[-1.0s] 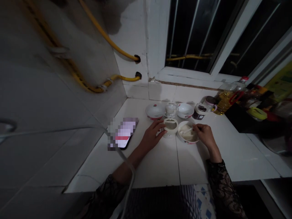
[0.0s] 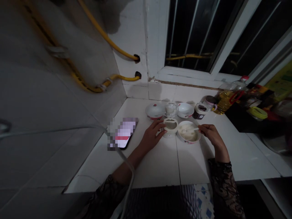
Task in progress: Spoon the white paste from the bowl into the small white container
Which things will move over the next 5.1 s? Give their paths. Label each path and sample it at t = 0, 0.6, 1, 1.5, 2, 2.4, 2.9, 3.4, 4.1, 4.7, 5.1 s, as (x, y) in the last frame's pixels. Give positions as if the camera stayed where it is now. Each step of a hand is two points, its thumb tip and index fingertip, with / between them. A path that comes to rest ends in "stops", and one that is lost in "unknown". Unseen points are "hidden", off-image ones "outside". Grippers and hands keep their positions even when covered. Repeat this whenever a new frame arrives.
small white plastic spoon: (193, 130) (190, 125) (178, 125) (193, 130) (189, 131) (192, 130) (193, 128) (180, 123) (189, 124) (188, 124) (191, 123)
right hand: (197, 126)/(199, 132) (195, 120)/(195, 128) (185, 125)/(183, 127) (199, 123)/(199, 129) (193, 126)/(193, 133) (196, 123)/(197, 131) (198, 122)/(199, 129) (187, 119)/(185, 125) (195, 119)/(193, 123) (192, 122)/(191, 125) (194, 121)/(193, 125)

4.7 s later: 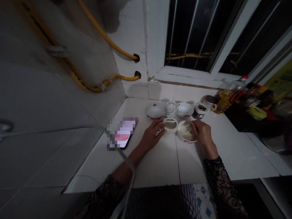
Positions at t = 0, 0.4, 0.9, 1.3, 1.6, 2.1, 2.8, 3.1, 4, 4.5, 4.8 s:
small white plastic spoon: (188, 124) (191, 123) (184, 126) (191, 125) (187, 129) (191, 128) (191, 122) (175, 127) (189, 130) (192, 128) (192, 128)
right hand: (192, 122)/(191, 125) (193, 121)/(193, 125) (189, 124)/(187, 126) (199, 120)/(197, 124) (193, 124)/(193, 130) (197, 122)/(196, 129) (198, 116)/(196, 124) (181, 123)/(180, 127) (194, 124)/(194, 131) (197, 123)/(198, 129) (198, 122)/(198, 128)

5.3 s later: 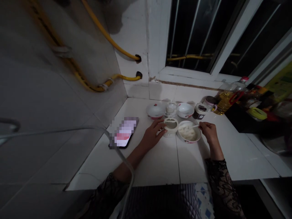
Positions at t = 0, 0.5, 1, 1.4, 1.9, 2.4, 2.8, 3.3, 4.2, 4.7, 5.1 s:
small white plastic spoon: (193, 127) (177, 125) (190, 127) (189, 127) (188, 129) (191, 128) (190, 124) (188, 123) (188, 128) (192, 127) (192, 126)
right hand: (199, 122)/(199, 128) (184, 122)/(183, 127) (197, 122)/(196, 128) (195, 123)/(194, 129) (193, 124)/(192, 131) (197, 123)/(197, 129) (197, 119)/(197, 126) (196, 121)/(193, 126) (192, 124)/(192, 131) (197, 122)/(197, 130) (199, 122)/(198, 129)

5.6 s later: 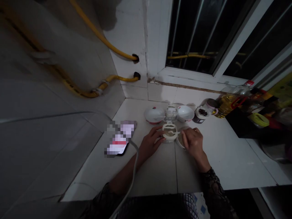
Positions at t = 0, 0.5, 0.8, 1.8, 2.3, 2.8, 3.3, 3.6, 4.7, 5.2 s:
small white plastic spoon: (175, 133) (194, 135) (187, 136) (192, 132) (180, 132) (188, 135) (189, 137) (192, 135) (188, 133) (189, 134)
right hand: (184, 131)/(183, 137) (200, 130)/(200, 136) (191, 132)/(193, 140) (200, 128)/(199, 135) (189, 131)/(187, 135) (193, 131)/(193, 138) (192, 131)/(193, 139) (197, 130)/(196, 137) (194, 128)/(194, 134) (195, 129)/(194, 136)

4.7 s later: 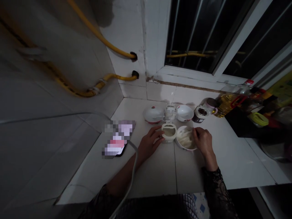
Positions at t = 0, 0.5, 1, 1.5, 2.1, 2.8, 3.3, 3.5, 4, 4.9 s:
small white plastic spoon: (188, 133) (188, 134) (190, 132) (176, 133) (189, 139) (190, 138) (189, 140) (190, 139) (190, 130) (187, 137)
right hand: (194, 128)/(193, 134) (195, 129)/(194, 136) (198, 127)/(197, 135) (184, 132)/(183, 135) (195, 134)/(198, 142) (197, 132)/(199, 140) (193, 133)/(196, 142) (196, 132)/(197, 140) (199, 126)/(197, 135) (191, 132)/(192, 140)

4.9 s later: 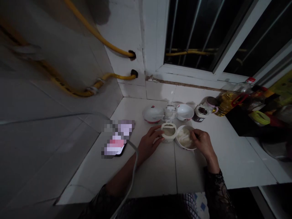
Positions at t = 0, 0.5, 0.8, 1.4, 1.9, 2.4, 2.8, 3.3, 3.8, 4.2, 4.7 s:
small white plastic spoon: (187, 136) (191, 136) (192, 135) (192, 133) (178, 132) (189, 138) (190, 138) (188, 138) (192, 135) (189, 128) (189, 129)
right hand: (191, 132)/(192, 139) (196, 130)/(197, 138) (197, 130)/(197, 138) (200, 128)/(200, 135) (187, 130)/(185, 135) (195, 133)/(198, 140) (194, 132)/(196, 141) (191, 133)/(194, 141) (199, 130)/(199, 137) (200, 125)/(197, 133) (198, 128)/(196, 133)

